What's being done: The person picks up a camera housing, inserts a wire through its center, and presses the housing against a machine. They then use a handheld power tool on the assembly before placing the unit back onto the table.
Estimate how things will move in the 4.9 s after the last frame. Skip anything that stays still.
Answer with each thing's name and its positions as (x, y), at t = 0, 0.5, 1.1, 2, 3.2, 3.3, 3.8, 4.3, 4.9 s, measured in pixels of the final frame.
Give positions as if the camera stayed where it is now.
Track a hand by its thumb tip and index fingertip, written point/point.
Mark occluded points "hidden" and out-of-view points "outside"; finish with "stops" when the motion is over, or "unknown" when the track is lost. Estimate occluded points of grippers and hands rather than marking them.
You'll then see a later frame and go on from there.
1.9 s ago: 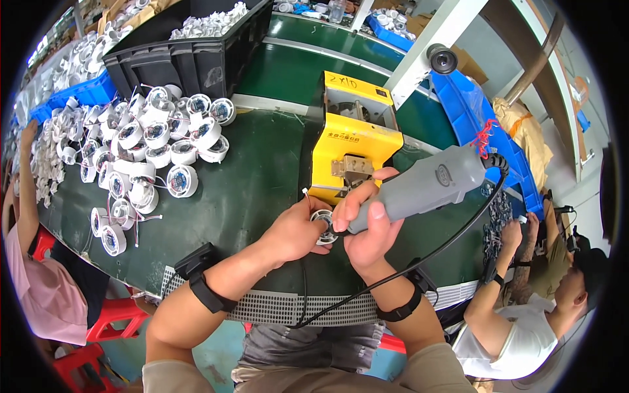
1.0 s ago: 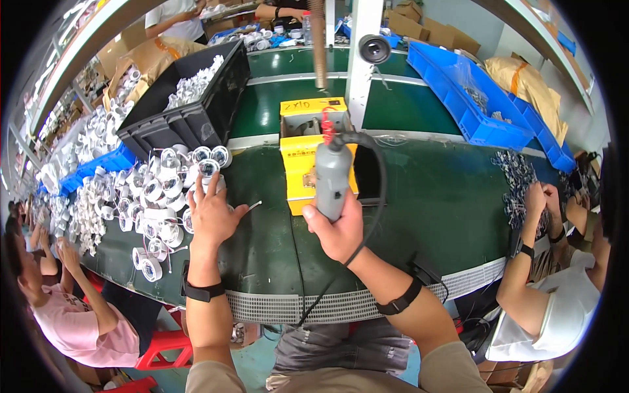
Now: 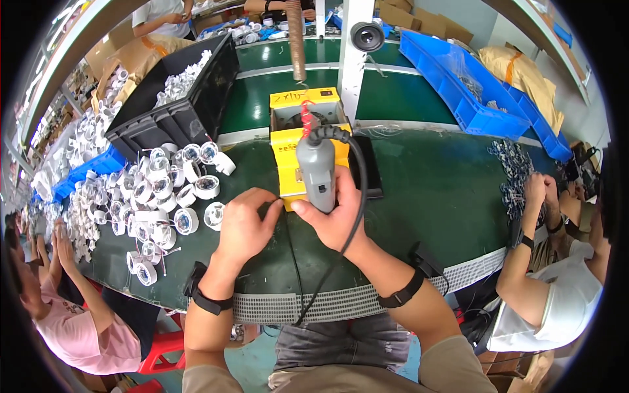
gray electric screwdriver: (317, 171) (330, 170) (305, 176) (250, 170) stops
white round camera housing with wire: hidden hidden (469, 139) (375, 211) (315, 224) (322, 229) (318, 215) (318, 222) (314, 233)
left hand: (275, 205)/(272, 201) (280, 205)/(275, 204) (285, 220)/(275, 223) (339, 262)/(340, 220) (295, 212)/(325, 207) (305, 218)/(328, 209) (304, 225)/(311, 192) (315, 239)/(318, 190) (327, 233)/(329, 213)
right hand: (292, 205)/(316, 173) (302, 205)/(325, 166) (283, 211)/(305, 173) (367, 184)/(367, 182) (329, 236)/(337, 236) (329, 236)/(334, 232) (342, 228)/(341, 214) (327, 231)/(329, 215) (311, 202)/(315, 170)

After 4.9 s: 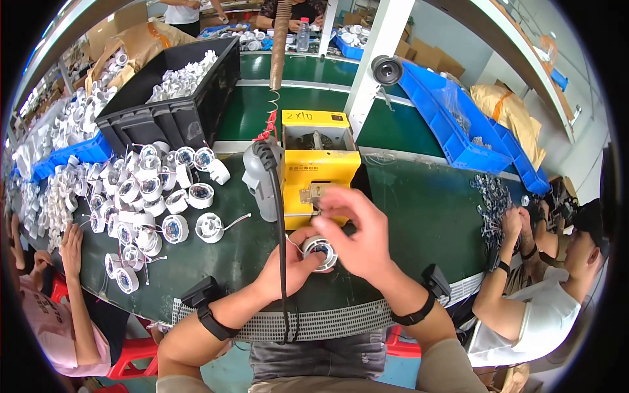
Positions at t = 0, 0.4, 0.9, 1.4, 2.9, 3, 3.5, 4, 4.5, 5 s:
gray electric screwdriver: (262, 180) (358, 161) (387, 152) (387, 185) (363, 199) (360, 195) (335, 191) (322, 191) (319, 191) (322, 196)
white round camera housing with wire: (209, 227) (209, 227) (209, 227) (209, 227) (212, 186) (219, 193) (194, 188) (195, 191) (195, 194) (195, 197)
white round camera housing with wire: (319, 253) (310, 251) (315, 250) (310, 248) hidden hidden hidden (193, 225) stops
left hand: (323, 253)/(326, 234) (321, 247)/(329, 232) (317, 248)/(321, 234) (315, 246)/(320, 236) (237, 216)/(234, 191) (241, 219)/(232, 196) (223, 208)/(212, 191) (248, 201)/(231, 178) (234, 201)/(223, 186) (272, 215)/(271, 213)
right hand: (317, 223)/(324, 192) (306, 191)/(332, 140) (359, 153)/(360, 134) (356, 193)/(357, 173) (329, 218)/(331, 194) (323, 216)/(327, 193) (305, 219)/(313, 200) (300, 223)/(304, 204) (299, 221)/(309, 193) (301, 226)/(313, 197)

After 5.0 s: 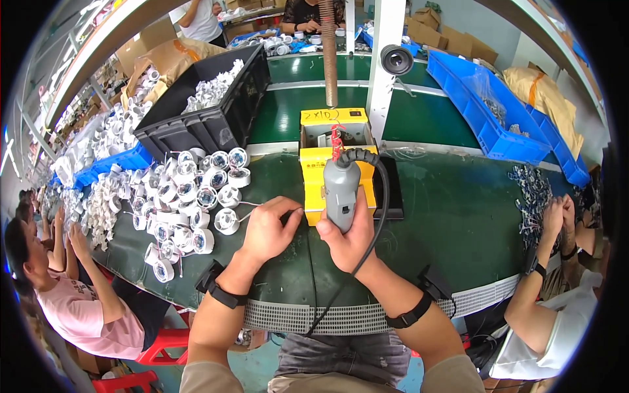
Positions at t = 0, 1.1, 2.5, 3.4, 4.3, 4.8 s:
gray electric screwdriver: (341, 192) (378, 188) (278, 170) stops
white round camera housing with wire: hidden hidden (485, 179) (363, 263) (339, 246) (336, 257)
left hand: (300, 212)/(299, 210) (300, 216)/(299, 212) (310, 215)/(310, 214) (355, 271)/(371, 250) (330, 248)/(349, 223) (326, 241)/(353, 237)
right hand: (316, 221)/(333, 193) (346, 210)/(363, 172) (479, 189)/(495, 177) (345, 265)/(350, 243) (363, 247)/(361, 239) (371, 254)/(365, 255)

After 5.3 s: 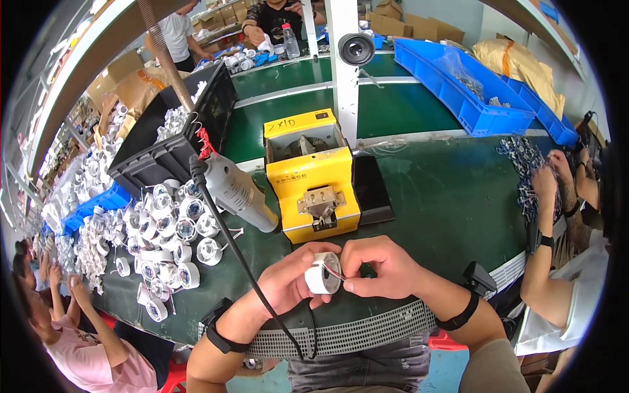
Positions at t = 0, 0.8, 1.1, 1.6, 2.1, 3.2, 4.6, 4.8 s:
gray electric screwdriver: (237, 193) (237, 193) (237, 193) (237, 193) (237, 193) (349, 137) (340, 214) (354, 206)
white round camera housing with wire: (323, 273) (326, 269) (321, 260) (325, 263) (328, 265) (327, 260) (320, 266) (255, 237)
left hand: (306, 247)/(338, 253) (310, 247)/(333, 243) (303, 247)/(322, 234) (315, 260)/(331, 226) (334, 263)/(337, 231) (332, 256)/(338, 244) (321, 264)/(332, 251) (261, 252)/(259, 224)
right hand: (347, 286)/(352, 280) (334, 269)/(339, 258) (345, 262)/(346, 247) (339, 269)/(336, 251) (342, 251)/(338, 241) (329, 147)/(335, 127) (321, 235)/(322, 205) (323, 232)/(329, 201)

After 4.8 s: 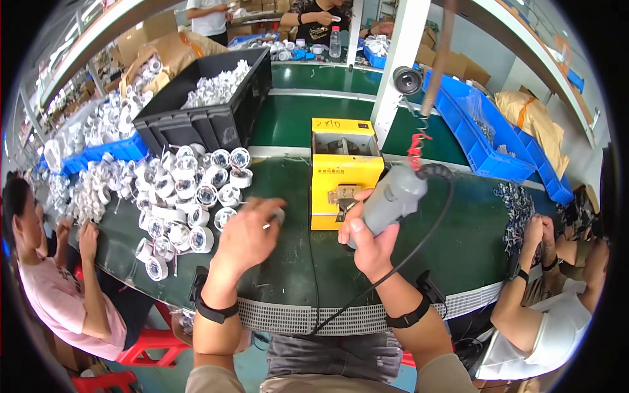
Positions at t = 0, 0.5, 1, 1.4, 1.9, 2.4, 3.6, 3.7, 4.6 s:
gray electric screwdriver: (387, 202) (342, 193) (297, 174) stops
white round camera housing with wire: (276, 216) (248, 198) stops
white round camera housing with wire: hidden (510, 196) (510, 196) (463, 198) (348, 239) (340, 242) (345, 232) (347, 234) (343, 244)
left hand: (278, 231)/(281, 206) (284, 224)/(280, 208) (313, 249)/(300, 252) (339, 275)/(331, 270) (341, 241)/(347, 222) (329, 231)/(337, 230) (320, 224)/(336, 209) (322, 226)/(339, 210) (345, 252)/(350, 221)
right hand: (351, 220)/(357, 197) (321, 220)/(334, 195) (427, 165)/(438, 160) (450, 205)/(465, 193) (342, 249)/(344, 217) (349, 246)/(341, 248) (347, 256)/(344, 248) (348, 254)/(345, 245) (351, 243)/(351, 228)

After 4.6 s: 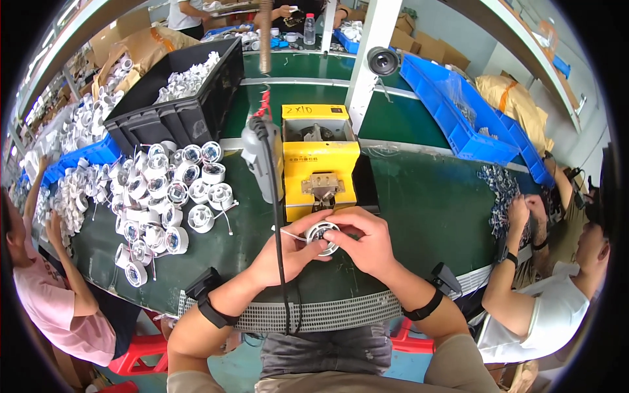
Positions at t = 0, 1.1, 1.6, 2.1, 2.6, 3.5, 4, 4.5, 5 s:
gray electric screwdriver: (263, 160) (378, 135) (378, 134) (374, 181) (371, 184) (370, 190) (260, 165) stops
white round camera housing with wire: (322, 238) (315, 244) (313, 242) (312, 240) (312, 241) (315, 241) (224, 191) (220, 194) (220, 194)
white round camera housing with wire: hidden hidden (437, 180) (437, 180) (437, 180) (437, 180) (472, 180) (331, 248) (316, 234)
left hand: (326, 244)/(330, 211) (319, 242)/(327, 231) (316, 240)/(323, 230) (314, 235)/(322, 228) (316, 238)/(320, 229) (314, 238)/(319, 228) (224, 205)/(218, 203) (324, 240)/(331, 234) (315, 252)/(320, 220)
right hand: (332, 234)/(331, 219) (364, 137)/(351, 126) (364, 139)/(350, 130) (362, 198)/(343, 175) (357, 200)/(339, 177) (359, 218)/(329, 186) (459, 170)/(482, 172) (325, 265)/(321, 225) (335, 235)/(331, 231)

